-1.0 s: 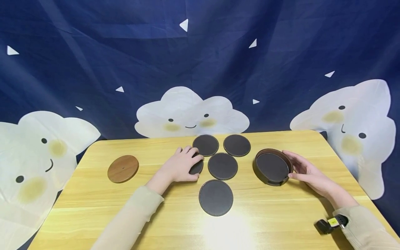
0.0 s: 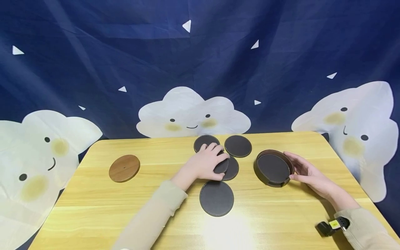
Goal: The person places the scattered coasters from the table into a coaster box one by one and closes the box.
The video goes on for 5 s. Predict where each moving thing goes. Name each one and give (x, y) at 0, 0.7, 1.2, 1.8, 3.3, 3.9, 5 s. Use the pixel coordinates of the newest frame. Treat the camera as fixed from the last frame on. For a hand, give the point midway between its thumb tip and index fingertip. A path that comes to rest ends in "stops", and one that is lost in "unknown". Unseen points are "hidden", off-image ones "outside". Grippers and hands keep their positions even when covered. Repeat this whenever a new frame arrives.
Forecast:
round black coaster: (215, 162) (235, 165) (251, 165) (262, 163) (276, 167) stops
left hand: (226, 166) (246, 169) (264, 169) (274, 168) (288, 174) (285, 174) (255, 159)

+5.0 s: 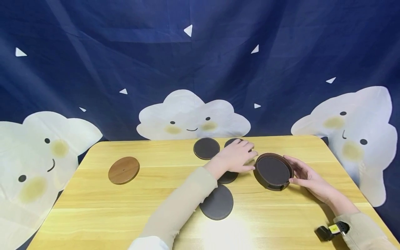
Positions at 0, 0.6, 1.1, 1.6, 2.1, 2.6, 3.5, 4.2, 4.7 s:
round black coaster: (207, 149) (207, 149) (207, 147) (207, 147) (202, 147) (200, 149) (209, 150) (226, 152) (244, 156)
left hand: (255, 162) (229, 152) (220, 149) (218, 149) (213, 150) (211, 152) (219, 154) (236, 155) (254, 160)

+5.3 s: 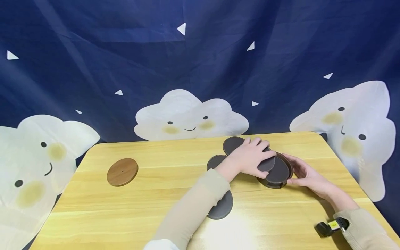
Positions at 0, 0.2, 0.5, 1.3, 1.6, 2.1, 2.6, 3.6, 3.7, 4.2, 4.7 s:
round black coaster: (260, 159) (265, 161) (271, 164) (275, 168) stops
left hand: (272, 165) (276, 167) (283, 171) (286, 175) (287, 176) (283, 174) (271, 171) (235, 187) (233, 192) (228, 207) (227, 208)

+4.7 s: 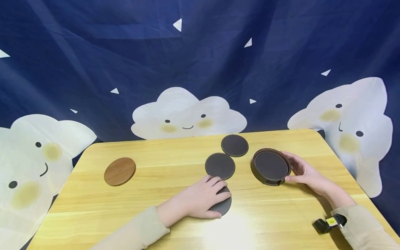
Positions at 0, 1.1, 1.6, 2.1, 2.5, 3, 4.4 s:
round black coaster: (214, 199) (217, 203) (220, 201) (228, 190) (233, 181) (244, 172) (272, 164)
left hand: (225, 207) (225, 212) (228, 209) (236, 197) (242, 188) (254, 177) (281, 170)

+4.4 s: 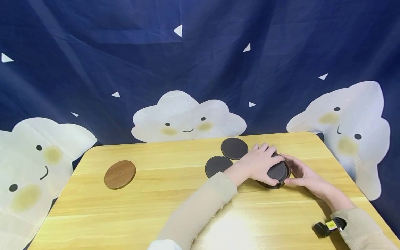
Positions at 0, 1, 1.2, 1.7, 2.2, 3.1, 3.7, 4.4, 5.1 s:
left hand: (280, 172) (284, 173) (285, 172) (283, 174) (281, 174) (267, 170) (252, 164) (237, 168) (232, 174)

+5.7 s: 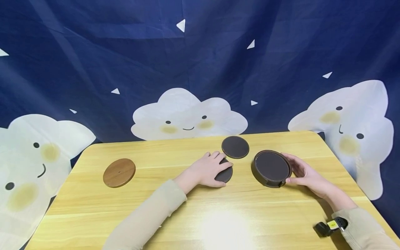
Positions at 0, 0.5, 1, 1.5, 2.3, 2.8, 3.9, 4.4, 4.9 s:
round black coaster: (217, 170) (218, 170) (225, 167) (236, 164) (256, 161) (265, 162) (275, 167) stops
left hand: (229, 175) (228, 175) (236, 171) (247, 168) (267, 165) (276, 167) (286, 173) stops

